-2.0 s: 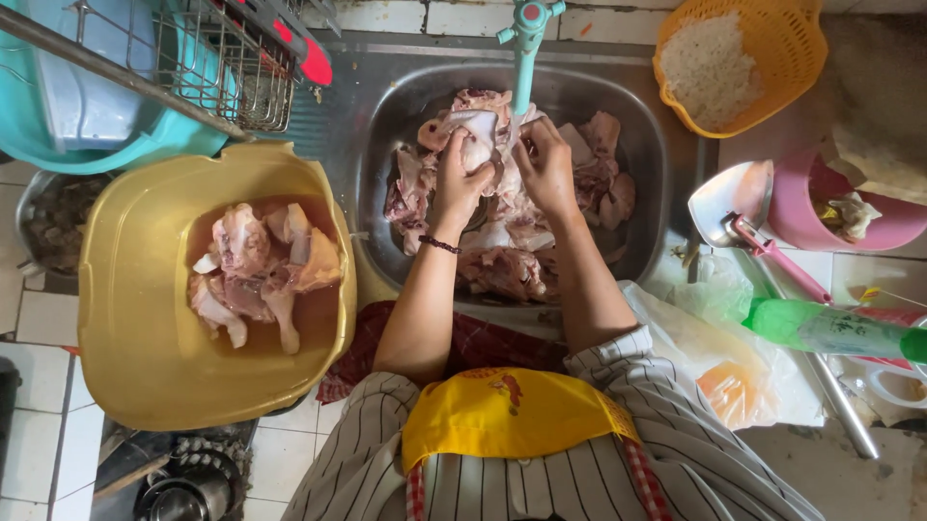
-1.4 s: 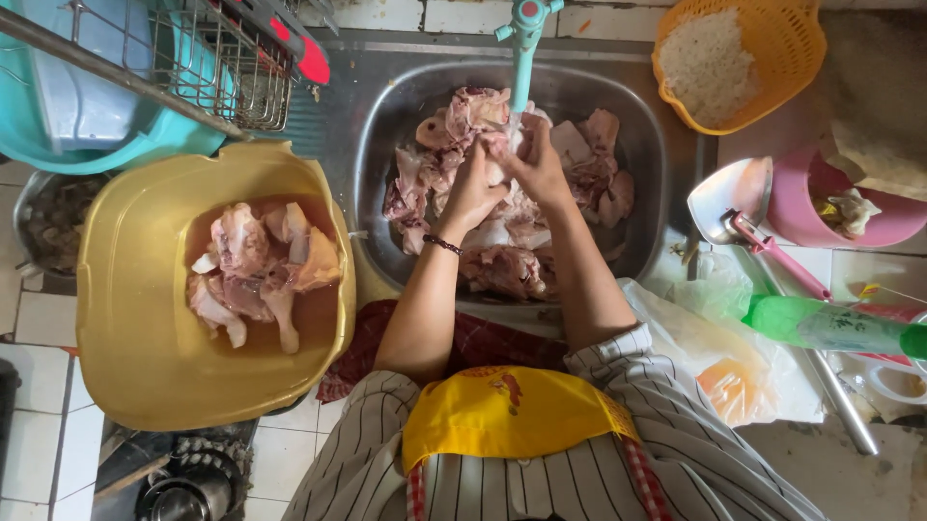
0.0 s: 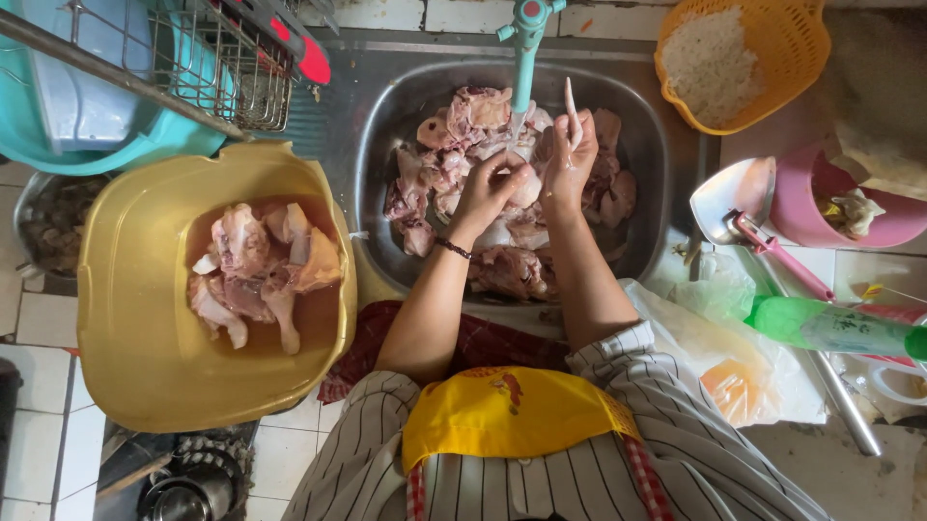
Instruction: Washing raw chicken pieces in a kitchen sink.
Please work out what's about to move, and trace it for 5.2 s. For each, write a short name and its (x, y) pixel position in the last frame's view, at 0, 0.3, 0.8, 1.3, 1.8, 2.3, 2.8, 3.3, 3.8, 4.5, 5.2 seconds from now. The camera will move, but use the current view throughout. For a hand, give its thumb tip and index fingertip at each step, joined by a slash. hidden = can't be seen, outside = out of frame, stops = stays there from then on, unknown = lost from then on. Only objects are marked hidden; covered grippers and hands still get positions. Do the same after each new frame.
raw chicken wing: (533, 171) (533, 173) (547, 161) (522, 161) (516, 157) (518, 154) (492, 145) (494, 142) (508, 154) (500, 178) (502, 186)
left hand: (531, 173)/(529, 177) (501, 157)/(509, 176) (531, 164)/(523, 161) (517, 157)/(510, 138) (533, 171)/(520, 150) (514, 156)/(496, 146) (489, 149)/(489, 143) (465, 145)/(466, 144) (522, 185)/(508, 165) (490, 151)/(493, 161) (503, 171)/(493, 159)
right hand: (565, 110)/(566, 126) (565, 110)/(566, 126) (585, 111)/(581, 124) (551, 119)/(552, 133) (540, 122)/(541, 138) (527, 123)/(541, 131) (482, 147)/(509, 137) (507, 136)/(503, 147) (518, 128)/(518, 143) (485, 151)/(499, 135) (490, 154)/(502, 149)

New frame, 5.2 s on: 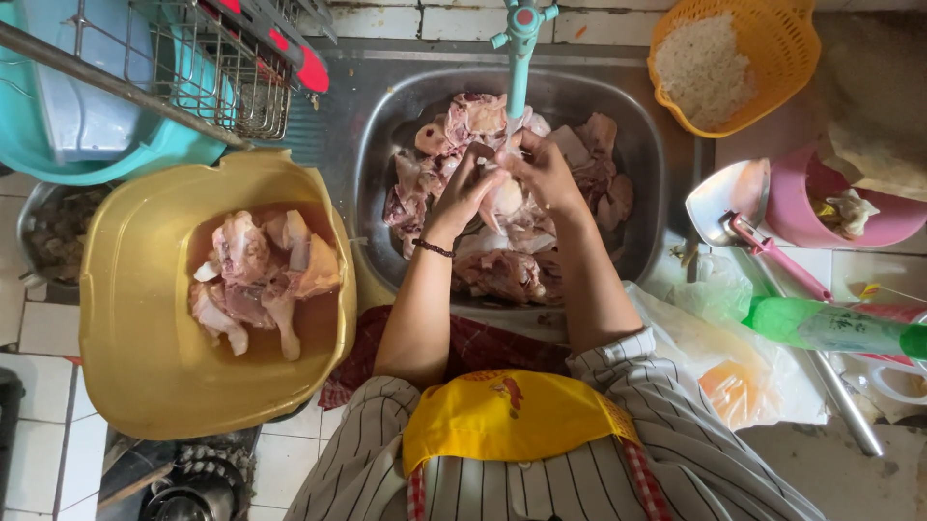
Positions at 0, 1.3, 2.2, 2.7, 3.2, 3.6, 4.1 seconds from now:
raw chicken wing: (501, 191) (481, 167) (495, 165) (492, 171) (492, 168) (488, 171) (478, 157)
left hand: (501, 176)/(492, 164) (464, 137)/(482, 148) (477, 146)/(489, 157) (489, 174)/(484, 168) (488, 180)/(487, 158) (486, 184)/(491, 146) (481, 173)/(479, 141)
right hand: (488, 159)/(500, 154) (489, 151)/(490, 158) (511, 138)/(512, 133) (516, 140)/(511, 127) (525, 132)/(516, 141) (498, 159)/(511, 131) (485, 147)/(496, 179)

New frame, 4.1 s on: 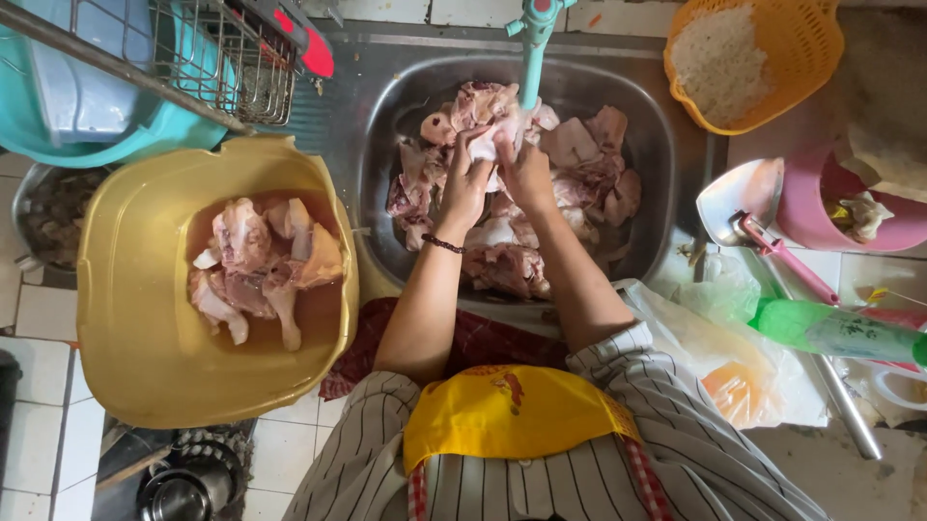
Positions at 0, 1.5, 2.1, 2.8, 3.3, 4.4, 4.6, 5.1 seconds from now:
raw chicken wing: (490, 148) (513, 165) (503, 189) (493, 184) (493, 186) (173, 305) stops
raw chicken wing: hidden hidden hidden hidden hidden (504, 148) (510, 137) (532, 162)
left hand: (492, 164)/(492, 131) (513, 159)/(507, 162) (524, 157)/(523, 162) (496, 166)/(502, 165) (513, 178)/(513, 173) (377, 108)/(394, 74) (501, 138)/(505, 129) (539, 188)/(535, 174)
right hand: (497, 137)/(506, 170) (518, 137)/(519, 135) (523, 129)/(524, 139) (527, 126)/(519, 163) (542, 126)/(537, 137) (490, 149)/(485, 144) (513, 118)/(520, 105) (543, 129)/(538, 159)

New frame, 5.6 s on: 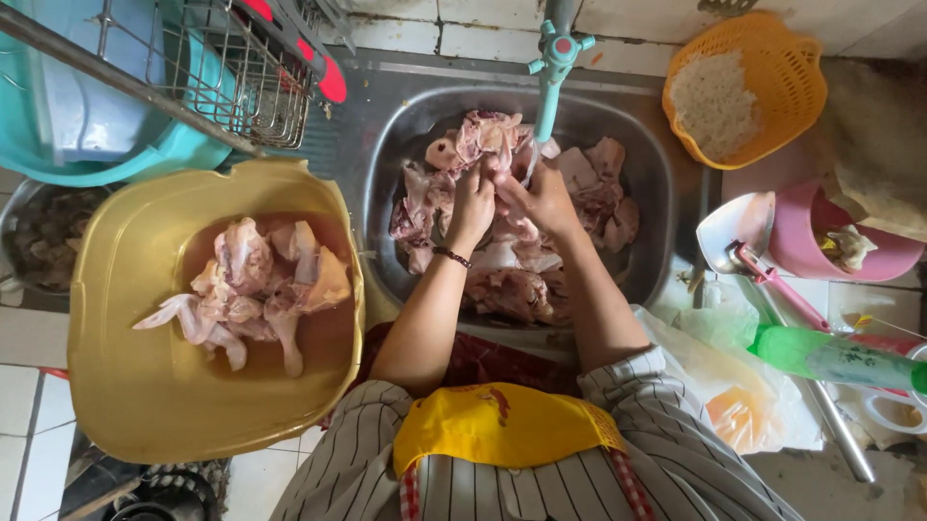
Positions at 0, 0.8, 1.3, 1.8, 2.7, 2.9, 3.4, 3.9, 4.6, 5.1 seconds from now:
raw chicken wing: (507, 181) (511, 190) (529, 192) (541, 181) (515, 198) (500, 179) (527, 168) (548, 160) (536, 186) (495, 159)
left hand: (497, 166)/(502, 162) (504, 171)/(510, 182) (522, 184)/(518, 183) (535, 195)/(522, 197) (511, 171)/(517, 175) (482, 153)/(498, 158) (544, 185)/(533, 172) (542, 191)/(540, 183) (533, 181)/(537, 185) (483, 163)/(482, 168)
right hand: (490, 182)/(507, 182) (501, 164)/(506, 164) (547, 144)/(534, 159) (583, 132)/(564, 135) (531, 145)/(528, 169) (554, 140)/(541, 170) (552, 136)/(529, 144) (584, 140)/(572, 133) (562, 132)/(548, 150) (488, 181)/(490, 170)

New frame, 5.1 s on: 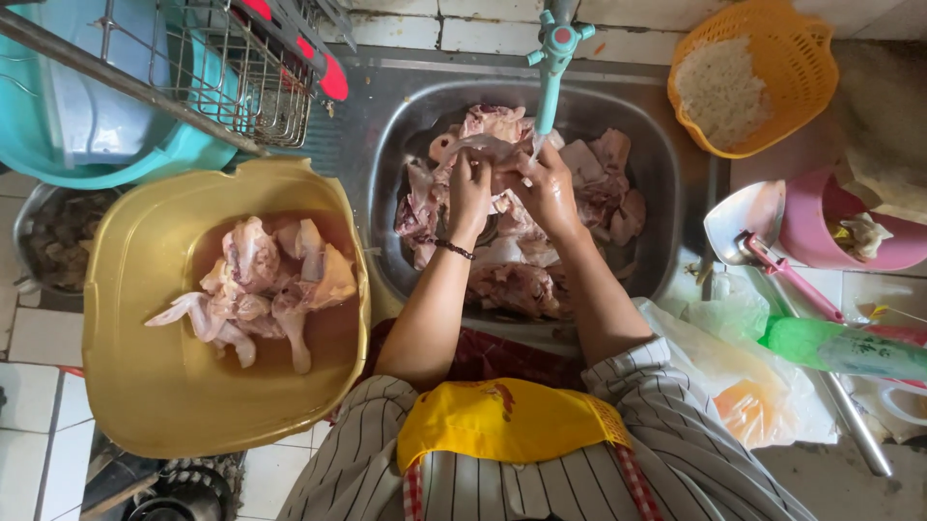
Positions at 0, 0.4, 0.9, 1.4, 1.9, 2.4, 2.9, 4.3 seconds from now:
raw chicken wing: (500, 153) (503, 149) (500, 145) (498, 157) (514, 187) (508, 192) (503, 177) (510, 187)
left hand: (488, 157)/(487, 163) (504, 155)/(504, 158) (530, 162)/(518, 174) (515, 157)/(492, 142) (517, 182)/(520, 182) (508, 169)/(513, 176) (492, 160)/(495, 157) (518, 167)/(516, 172)
right hand: (493, 175)/(495, 164) (516, 152)/(511, 166) (549, 134)/(529, 151) (510, 168)/(509, 176) (523, 170)/(527, 171) (530, 158)/(527, 166) (496, 194)/(516, 183) (556, 127)/(533, 142)

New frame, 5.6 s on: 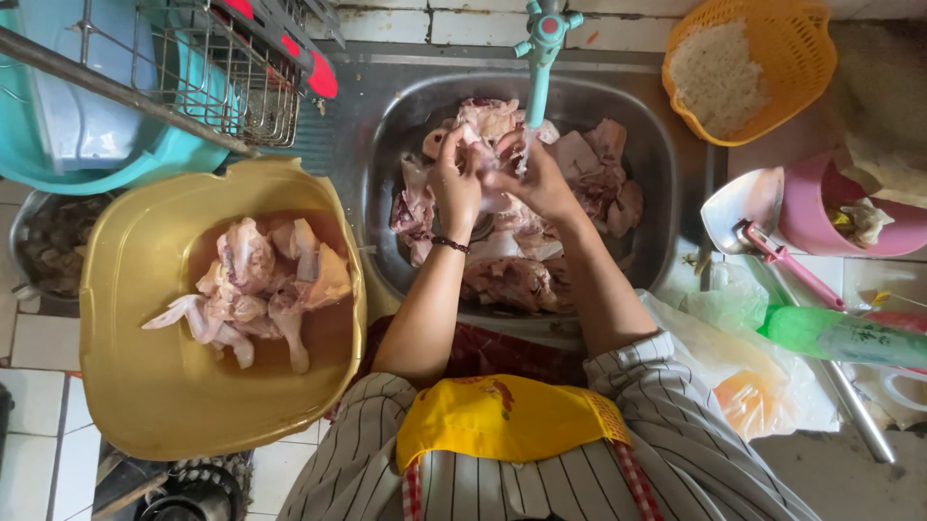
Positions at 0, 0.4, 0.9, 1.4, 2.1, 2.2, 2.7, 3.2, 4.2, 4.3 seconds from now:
raw chicken wing: (490, 159) (494, 181) (489, 157) (494, 151) (505, 161) (504, 161) (505, 160) (499, 172) (489, 178) (485, 184)
left hand: (475, 149)/(465, 131) (484, 148)/(475, 130) (505, 150)/(474, 123) (508, 163)/(477, 124) (511, 191)/(497, 138) (506, 190)/(493, 137) (516, 188)/(496, 130) (486, 140)/(464, 129) (463, 129)/(499, 146) (469, 135)/(497, 160)
right hand: (475, 181)/(494, 145) (497, 168)/(500, 165) (501, 147)/(502, 152) (522, 146)/(520, 155) (514, 141)/(512, 147) (519, 137)/(512, 148) (504, 148)/(510, 149) (523, 143)/(520, 160) (493, 185)/(505, 178) (501, 170)/(507, 167)

